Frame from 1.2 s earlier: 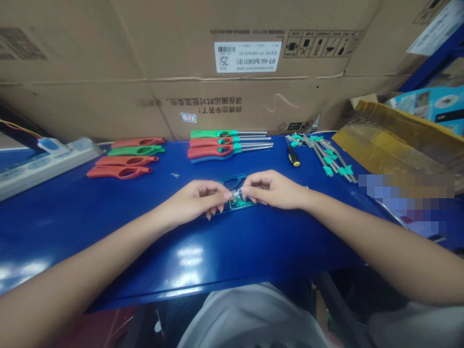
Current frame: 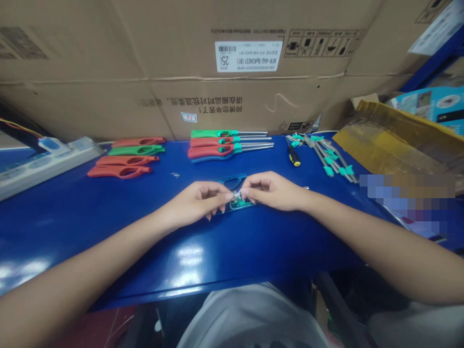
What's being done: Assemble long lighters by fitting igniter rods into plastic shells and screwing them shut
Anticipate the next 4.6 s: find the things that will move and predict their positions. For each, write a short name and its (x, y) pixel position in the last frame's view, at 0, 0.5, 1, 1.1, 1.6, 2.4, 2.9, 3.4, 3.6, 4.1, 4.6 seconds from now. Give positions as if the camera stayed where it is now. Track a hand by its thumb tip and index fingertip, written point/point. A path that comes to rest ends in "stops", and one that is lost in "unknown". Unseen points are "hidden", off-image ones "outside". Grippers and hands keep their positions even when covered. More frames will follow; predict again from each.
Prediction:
small metal igniter part with white wire: (237, 195) (238, 195) (237, 197) (238, 197) (236, 191) (237, 192) (237, 191) (237, 190) (237, 191) (232, 195) (228, 206)
left hand: (238, 196)/(234, 203) (238, 197)/(235, 203) (239, 199)/(236, 204) (240, 200)/(237, 204) (239, 195)/(234, 201) (239, 195)/(235, 201) (239, 194)/(235, 203) (240, 192)/(234, 201) (240, 194)/(235, 203) (230, 198)/(226, 198) (225, 212)/(225, 208)
right hand: (240, 195)/(245, 200) (239, 196)/(246, 201) (238, 196)/(247, 202) (238, 196)/(247, 202) (240, 188)/(243, 196) (239, 190)/(241, 194) (238, 190)/(240, 195) (238, 188)/(243, 191) (238, 190)/(242, 192) stops

